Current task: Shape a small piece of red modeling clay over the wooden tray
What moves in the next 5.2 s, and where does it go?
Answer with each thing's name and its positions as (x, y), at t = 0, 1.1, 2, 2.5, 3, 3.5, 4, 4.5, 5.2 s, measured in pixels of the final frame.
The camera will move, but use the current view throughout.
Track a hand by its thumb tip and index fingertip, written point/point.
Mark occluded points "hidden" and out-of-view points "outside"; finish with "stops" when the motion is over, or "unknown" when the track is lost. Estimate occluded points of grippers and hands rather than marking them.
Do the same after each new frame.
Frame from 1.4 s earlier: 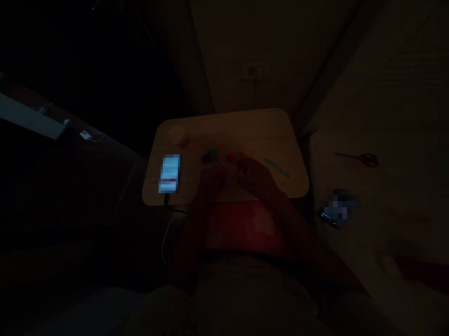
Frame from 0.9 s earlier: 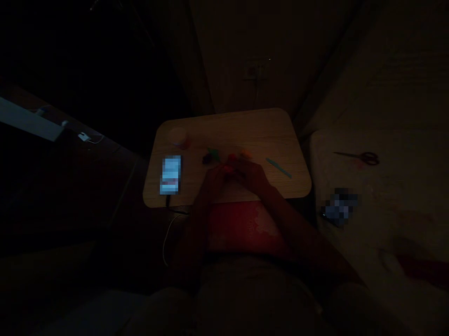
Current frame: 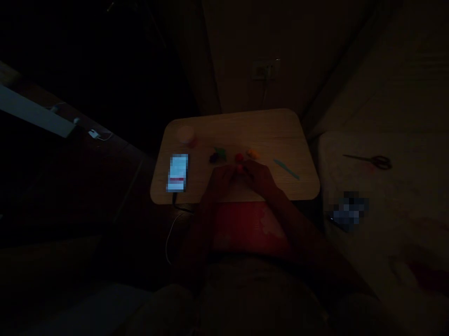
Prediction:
left hand: (235, 164)/(235, 179) (239, 174)/(240, 171) (247, 179)/(249, 163) (242, 173)/(243, 167) (244, 175)/(242, 166) (242, 173)/(242, 168) (244, 175)/(241, 162) (244, 175)/(241, 164) (243, 175)/(243, 165)

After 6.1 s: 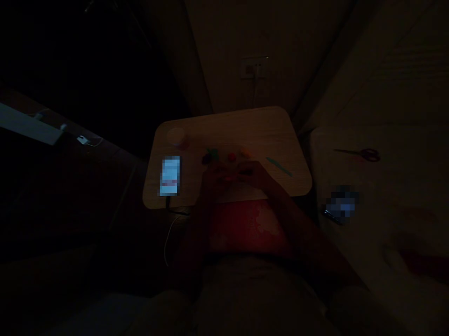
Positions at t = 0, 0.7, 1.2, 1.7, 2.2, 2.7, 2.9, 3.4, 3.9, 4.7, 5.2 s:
left hand: (234, 177)/(233, 177) (236, 176)/(237, 172) (236, 175)/(237, 170) (236, 175)/(234, 168) (233, 174)/(230, 174) (234, 174)/(234, 171) (233, 174)/(232, 173) (236, 174)/(233, 167) (235, 171)/(234, 169) (236, 173)/(235, 171) (234, 172)/(234, 174)

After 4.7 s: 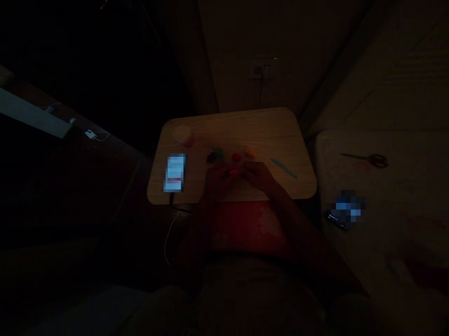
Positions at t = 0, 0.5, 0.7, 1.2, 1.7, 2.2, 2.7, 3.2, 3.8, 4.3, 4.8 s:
right hand: (237, 170)/(236, 176) (237, 172)/(238, 177) (236, 171)/(236, 173) (235, 173)/(239, 174) (236, 171)/(237, 175) (237, 171)/(235, 175) (238, 170)/(239, 177) (243, 162)/(242, 170) (240, 164)/(238, 168) (243, 162)/(248, 172) (247, 158)/(240, 159)

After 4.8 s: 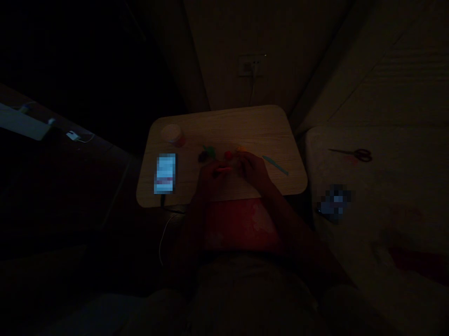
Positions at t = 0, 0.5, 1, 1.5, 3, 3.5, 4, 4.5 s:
right hand: (239, 156)/(232, 158) (235, 162)/(238, 166) (239, 155)/(244, 168) (239, 156)/(236, 161) (241, 157)/(235, 157) (241, 155)/(244, 165) (240, 157)/(243, 159) (243, 153)/(246, 166)

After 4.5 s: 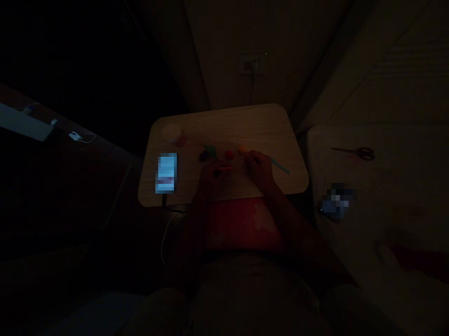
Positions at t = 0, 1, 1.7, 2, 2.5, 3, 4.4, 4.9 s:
right hand: (244, 152)/(247, 165) (239, 160)/(241, 160) (238, 161)/(240, 161) (242, 155)/(244, 166) (241, 158)/(238, 158) (238, 161)/(239, 163) (238, 162)/(239, 171) (239, 164)/(233, 163)

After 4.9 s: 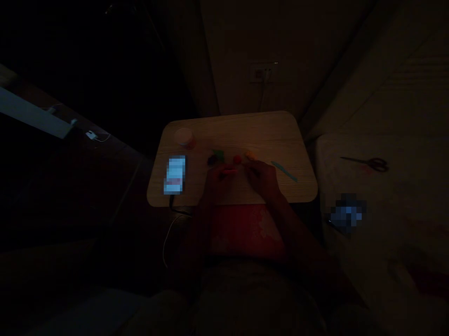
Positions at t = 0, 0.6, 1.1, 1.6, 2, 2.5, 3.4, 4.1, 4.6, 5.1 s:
right hand: (247, 169)/(240, 167) (245, 172)/(238, 167) (246, 176)/(240, 171) (242, 174)/(238, 171) (243, 171)/(240, 170) (237, 176)/(237, 175) (240, 173)/(239, 175) (253, 161)/(247, 159) (248, 166)/(248, 170) (252, 161)/(249, 166)

